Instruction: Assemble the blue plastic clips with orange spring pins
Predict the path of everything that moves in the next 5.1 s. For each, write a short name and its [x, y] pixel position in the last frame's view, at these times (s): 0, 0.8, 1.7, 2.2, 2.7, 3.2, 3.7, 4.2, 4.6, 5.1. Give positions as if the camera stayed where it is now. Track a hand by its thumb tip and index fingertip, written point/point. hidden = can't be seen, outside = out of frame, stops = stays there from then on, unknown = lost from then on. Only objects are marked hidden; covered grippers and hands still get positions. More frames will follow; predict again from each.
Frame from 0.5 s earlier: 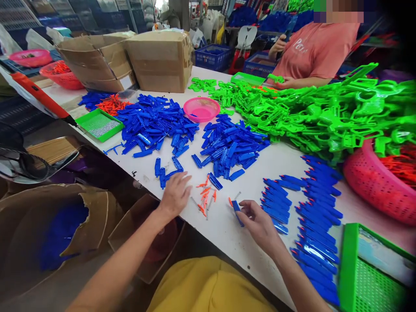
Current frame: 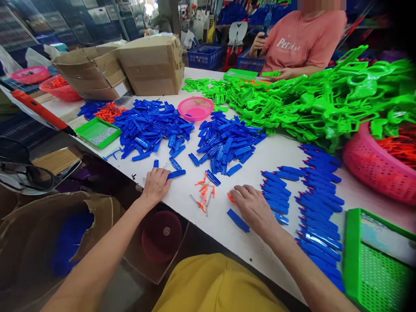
blue plastic clip half: [176, 174] [211, 223] hidden hidden [251, 270] [221, 233] [220, 224] [224, 216] [236, 236] [243, 222]
blue plastic clip half: [238, 220] [238, 220] [238, 220] [238, 220] [238, 220] [241, 220] [232, 208] stops
orange spring pin: [231, 198] [238, 195] [241, 201] [241, 201] [241, 201] [241, 201] [238, 202] [233, 205] [238, 217] [250, 214]
left hand: [170, 179]/[171, 174] [201, 198]/[201, 202] [235, 268]/[243, 260] [260, 290]/[257, 286] [249, 264]/[249, 265] [226, 224]/[225, 225] [219, 212]/[222, 212] [213, 199]/[224, 202] [249, 229]/[247, 222] [242, 221]/[245, 219]
right hand: [239, 199]/[232, 196] [240, 197]/[240, 200] [275, 308]/[259, 284] [267, 300]/[253, 279] [255, 273]/[248, 257] [248, 237]/[242, 227] [245, 204]/[246, 206] [237, 213]/[236, 213] [247, 224]/[244, 222] [255, 223]/[253, 223]

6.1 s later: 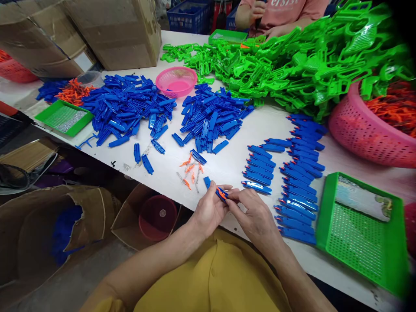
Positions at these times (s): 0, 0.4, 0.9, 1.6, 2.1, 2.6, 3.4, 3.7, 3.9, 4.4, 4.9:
blue plastic clip half: [222, 195] [221, 192] [205, 209] [189, 210] [188, 211] [197, 217] [217, 204] [218, 204] [218, 205] [217, 204] [221, 201]
blue plastic clip half: [207, 182] [207, 182] [207, 182] [212, 182] [209, 171] [229, 191] [220, 203] [220, 203] [220, 204] [220, 204] [222, 199]
orange spring pin: [223, 196] [225, 195] [201, 208] [188, 208] [187, 209] [195, 214] hidden hidden hidden hidden hidden
left hand: [217, 179]/[229, 187] [227, 190]/[229, 187] [203, 199]/[208, 198] [187, 201]/[191, 198] [186, 200]/[189, 197] [195, 206]/[199, 204] [206, 186]/[218, 191] [207, 186]/[220, 191] [208, 187]/[220, 191] [221, 198]/[222, 194] [221, 200]/[222, 195]
right hand: [231, 200]/[226, 199] [230, 199]/[225, 201] [224, 207]/[219, 209] [221, 185]/[218, 182] [212, 174]/[212, 170] [237, 190]/[234, 185] [222, 208]/[221, 204] [222, 208]/[219, 202] [221, 208]/[219, 202] [221, 207]/[218, 201] [230, 208]/[227, 196]

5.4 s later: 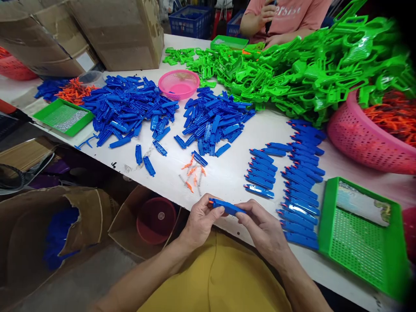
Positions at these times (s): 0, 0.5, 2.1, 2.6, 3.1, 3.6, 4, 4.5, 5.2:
blue plastic clip half: [227, 207] [249, 203] [260, 191] [258, 170] [266, 171] stops
blue plastic clip half: [228, 206] [249, 202] [261, 190] [258, 169] [266, 171] stops
blue plastic clip half: [149, 166] [149, 166] [149, 166] [149, 166] [149, 166] [144, 164] [145, 168] [150, 178] [226, 201]
orange spring pin: hidden hidden hidden hidden hidden hidden [198, 167] [215, 176] [231, 194]
row of assembled blue clips: [261, 172] [261, 172] [265, 167] [266, 151] [269, 151] stops
right hand: [239, 212]/[233, 211] [253, 209]/[251, 198] [257, 193]/[255, 171] [257, 172]/[260, 153] [205, 175]/[206, 176] [206, 172]/[208, 174] [200, 168]/[203, 169] [219, 180]/[219, 181] [237, 200]/[234, 199]

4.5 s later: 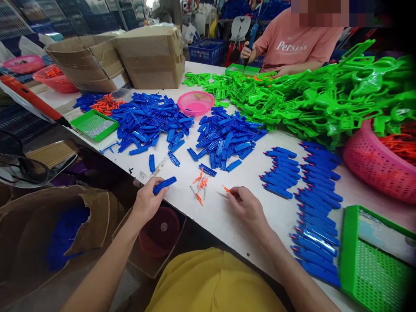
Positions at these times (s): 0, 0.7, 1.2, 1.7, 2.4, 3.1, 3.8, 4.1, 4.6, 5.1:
blue plastic clip half: [164, 185] [238, 216] [241, 223] [242, 225] [244, 222] [238, 210] [229, 220] [221, 211] [232, 211] [237, 212]
orange spring pin: [226, 190] [243, 209] [247, 211] [246, 218] [247, 213] [238, 213] [223, 218] [216, 209] hidden hidden
blue plastic clip half: [234, 165] [234, 165] [234, 165] [234, 165] [234, 165] [234, 165] [232, 165] [235, 188] [234, 209] [238, 213]
left hand: [167, 187]/[165, 182] [240, 210]/[236, 207] [247, 210]/[243, 208] [249, 212]/[244, 215] [237, 201]/[242, 209] [230, 196]/[243, 205] [226, 210]/[227, 209] [216, 201]/[219, 199] [217, 194]/[230, 197] [237, 204]/[237, 201]
right hand: [230, 194]/[230, 195] [249, 216]/[246, 215] [253, 217]/[248, 222] [252, 218]/[247, 220] [255, 220]/[254, 220] [244, 219]/[242, 220] [240, 176]/[233, 167] [241, 192]/[239, 190] [236, 216]/[233, 207] [238, 218]/[235, 207]

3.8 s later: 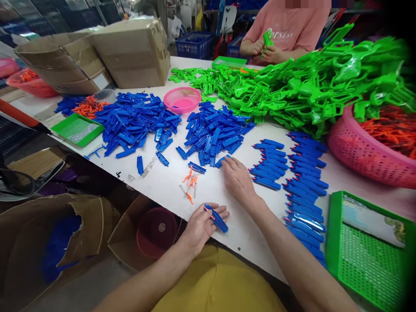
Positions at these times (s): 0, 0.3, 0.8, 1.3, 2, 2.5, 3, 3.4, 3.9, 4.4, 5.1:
blue plastic clip half: [217, 218] [209, 209] [219, 208] [224, 210] [230, 208] [232, 210] [255, 196] stops
orange spring pin: [212, 217] [205, 208] hidden hidden hidden hidden hidden hidden hidden hidden hidden
blue plastic clip half: [221, 161] [225, 184] [222, 206] [225, 210] [231, 207] [232, 209] [255, 196] stops
blue plastic clip half: [140, 165] [140, 165] [140, 165] [140, 165] [140, 165] [140, 165] [140, 165] [144, 165] [192, 197] [215, 223] [210, 209]
orange spring pin: hidden hidden hidden hidden hidden [189, 199] [189, 199] [199, 198] [238, 212] [233, 201] [230, 207]
left hand: [214, 208]/[216, 207] [205, 200]/[208, 197] [206, 192]/[219, 195] [224, 201]/[225, 198] [229, 209]/[227, 204] [230, 212]/[225, 197] [140, 165]/[132, 157] [146, 168]/[147, 165] [197, 198]/[198, 190] [208, 225]/[214, 225] [215, 206]/[209, 205]
right hand: [229, 172]/[221, 164] [230, 188]/[229, 187] [225, 213]/[222, 204] [227, 215]/[223, 205] [235, 213]/[233, 209] [233, 217]/[234, 207] [215, 199]/[212, 195] [205, 199]/[207, 203] [243, 203]/[239, 206] [235, 211]/[238, 211] [237, 215]/[237, 215]

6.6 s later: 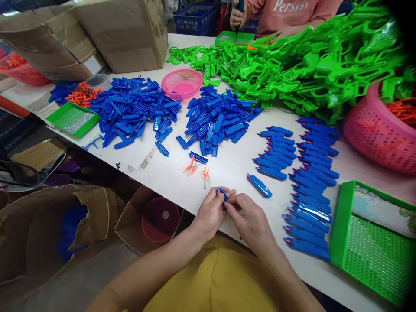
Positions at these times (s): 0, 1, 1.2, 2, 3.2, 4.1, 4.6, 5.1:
blue plastic clip half: [222, 194] [212, 211] [211, 212] [219, 206] [235, 208] [252, 192] [261, 190] [261, 190]
orange spring pin: [218, 201] [207, 209] [206, 210] [214, 201] hidden hidden hidden hidden
blue plastic clip half: [198, 158] [225, 175] [230, 182] [236, 200] [236, 206] [252, 191] [261, 189] [261, 189]
blue plastic clip half: [162, 149] [162, 149] [162, 149] [162, 149] [162, 149] [162, 149] [166, 150] [170, 158]
orange spring pin: hidden hidden hidden hidden [208, 179] [208, 179] [207, 179] [218, 184]
left hand: [229, 192]/[228, 193] [211, 199]/[214, 200] [211, 200]/[213, 200] [206, 187]/[218, 191] [234, 207]/[235, 201] [201, 183]/[205, 180] [159, 153]/[165, 151] [167, 161]/[169, 160]
right hand: [228, 204]/[227, 207] [228, 180]/[227, 176] [238, 185]/[235, 184] [235, 205]/[237, 200] [239, 212]/[237, 209] [254, 199]/[257, 190] [210, 188]/[214, 190] [227, 189]/[228, 190]

